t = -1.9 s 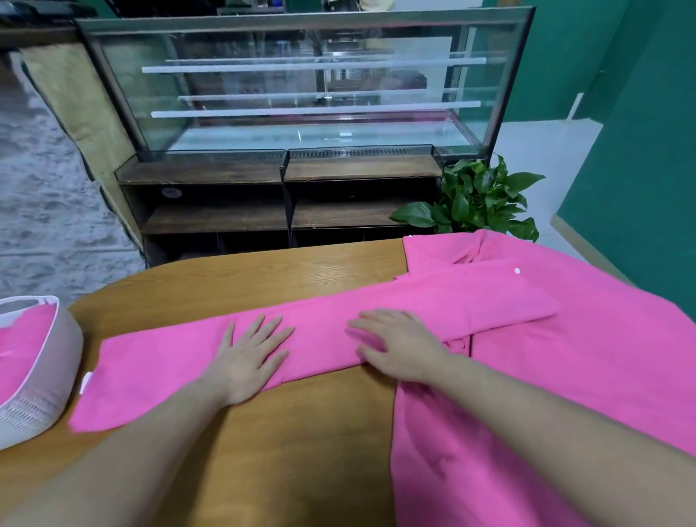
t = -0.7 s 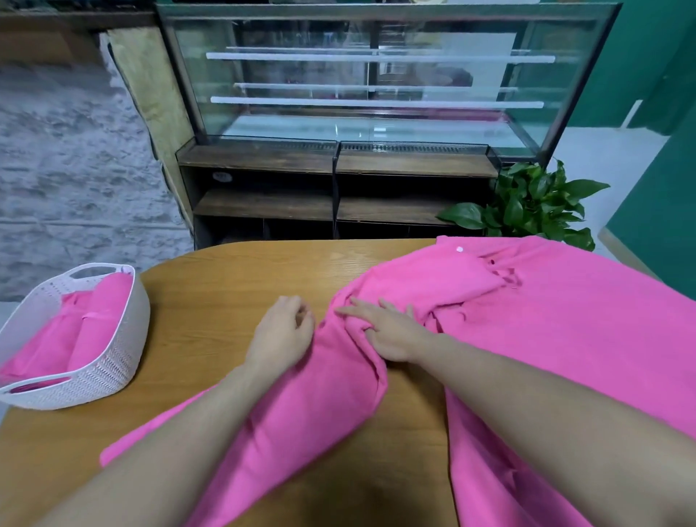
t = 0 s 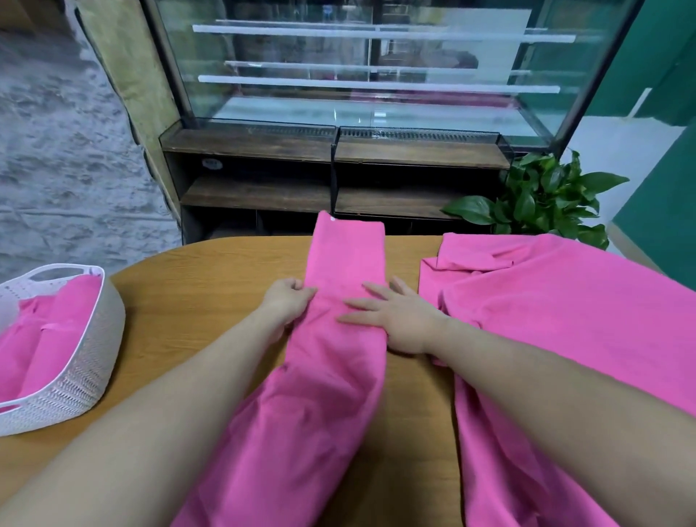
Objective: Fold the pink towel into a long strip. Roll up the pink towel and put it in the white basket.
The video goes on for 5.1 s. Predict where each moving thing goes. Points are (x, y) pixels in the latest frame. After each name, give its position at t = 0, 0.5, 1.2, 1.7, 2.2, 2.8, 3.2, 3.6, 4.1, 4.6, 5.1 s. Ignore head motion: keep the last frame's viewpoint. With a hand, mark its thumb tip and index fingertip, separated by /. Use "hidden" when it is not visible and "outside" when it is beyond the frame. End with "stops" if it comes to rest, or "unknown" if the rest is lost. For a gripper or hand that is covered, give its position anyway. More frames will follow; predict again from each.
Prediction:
pink towel: (332, 364) (307, 363) (292, 395) (306, 408) (315, 389) (331, 416) (339, 446) (358, 497) outside (366, 520) outside
left hand: (316, 288)/(304, 295) (304, 279)/(291, 285) (276, 344)/(272, 353) (274, 374)/(277, 345) (276, 417)/(279, 391) (281, 509)/(313, 479) outside/(321, 516) outside outside outside outside
right hand: (380, 331)/(337, 315) (352, 370)/(334, 373) (309, 417)/(304, 380) (338, 404)/(312, 380) (355, 361)/(327, 343) (347, 518)/(338, 492) outside outside outside outside outside

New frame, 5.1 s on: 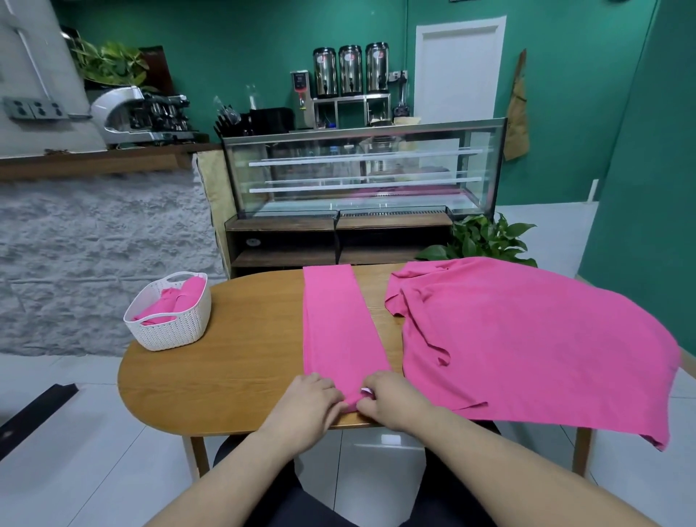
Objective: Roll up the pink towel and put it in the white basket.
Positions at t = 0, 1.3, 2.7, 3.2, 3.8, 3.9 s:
left hand: (348, 402)/(339, 409) (342, 400)/(344, 401) (340, 379)/(336, 380) (347, 399)/(337, 394) (341, 380)/(339, 388) (343, 390)/(338, 399)
right hand: (363, 396)/(373, 403) (360, 390)/(349, 384) (359, 389)/(358, 380) (357, 388)/(357, 385) (354, 392)/(362, 390) (356, 393)/(364, 394)

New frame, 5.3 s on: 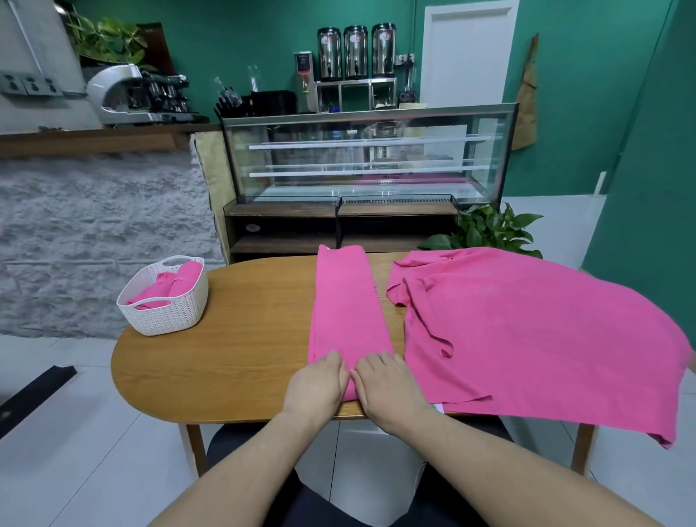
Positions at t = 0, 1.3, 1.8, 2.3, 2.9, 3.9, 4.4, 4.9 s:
left hand: (342, 360)/(335, 371) (346, 364)/(333, 377) (345, 369)/(336, 385) (343, 367)/(333, 387) (346, 357)/(337, 373) (342, 374)/(334, 388) (345, 356)/(337, 372) (341, 357)/(332, 378)
right hand: (358, 372)/(368, 383) (360, 370)/(369, 380) (359, 362)/(368, 367) (357, 365)/(366, 373) (359, 367)/(370, 375) (359, 363)/(369, 373) (358, 368)/(369, 376) (357, 354)/(365, 359)

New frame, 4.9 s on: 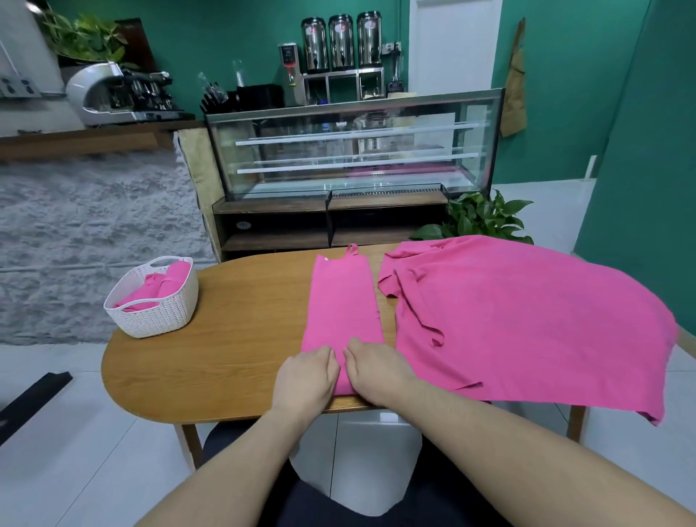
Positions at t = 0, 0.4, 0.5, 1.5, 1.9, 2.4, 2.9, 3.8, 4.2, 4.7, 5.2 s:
pink towel: (343, 326) (341, 326) (342, 328) (344, 330) (341, 329) (339, 333) (346, 333) (347, 336) (346, 334) (345, 340) (341, 340)
right hand: (347, 347)/(355, 352) (353, 362)/(362, 373) (349, 355)/(357, 361) (350, 348)/(354, 364) (348, 352)/(359, 364) (350, 360)/(362, 369) (342, 350)/(348, 358) (348, 350)/(353, 361) (346, 361)/(357, 368) (346, 353)/(352, 364) (338, 352)/(346, 361)

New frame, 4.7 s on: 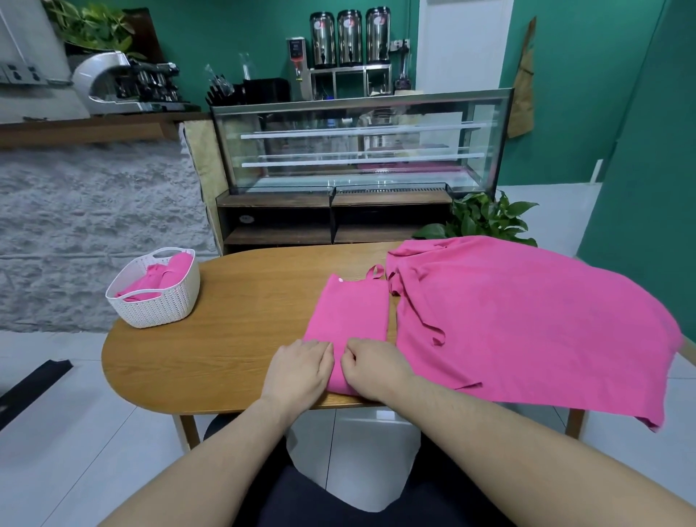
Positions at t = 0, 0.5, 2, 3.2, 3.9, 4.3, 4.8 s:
pink towel: (347, 336) (343, 335) (344, 333) (341, 340) (337, 346) (336, 351) (335, 352)
left hand: (329, 347)/(319, 369) (321, 352)/(320, 361) (330, 332)/(322, 359) (331, 343)/(329, 354) (326, 338)/(325, 355) (323, 347)/(324, 355) (325, 330)/(319, 352)
right hand: (347, 349)/(353, 359) (339, 347)/(347, 357) (343, 362)/(349, 362) (344, 338)/(351, 350) (347, 345)/(357, 359) (347, 338)/(350, 342) (340, 345)/(348, 351)

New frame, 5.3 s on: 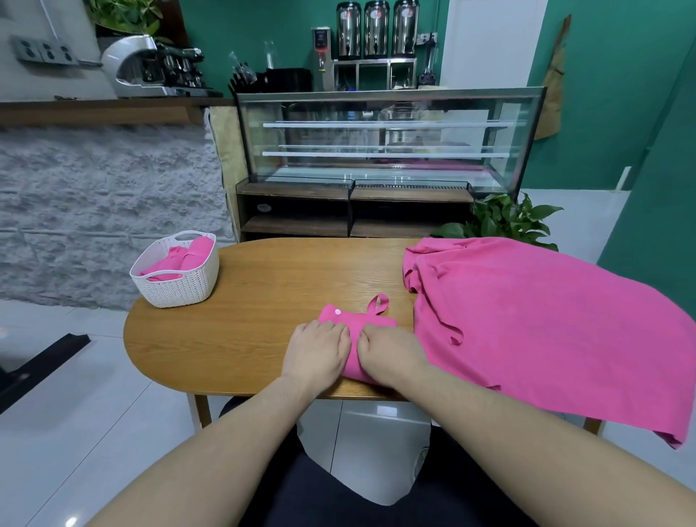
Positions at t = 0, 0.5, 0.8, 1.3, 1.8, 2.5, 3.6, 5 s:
pink towel: (352, 348) (353, 347) (352, 350) (356, 350) (353, 349) (366, 356) (348, 318) (357, 345)
left hand: (340, 334)/(335, 351) (347, 342)/(349, 338) (344, 336)/(339, 346) (347, 334)/(343, 341) (348, 320)/(338, 340) (365, 373)/(391, 313) (372, 297)/(343, 287) (399, 311)/(388, 303)
right hand: (363, 330)/(367, 338) (364, 330)/(364, 335) (365, 327)/(365, 335) (365, 323)/(368, 332) (349, 354)/(359, 335) (355, 354)/(354, 341) (367, 328)/(372, 319) (372, 299)/(374, 309)

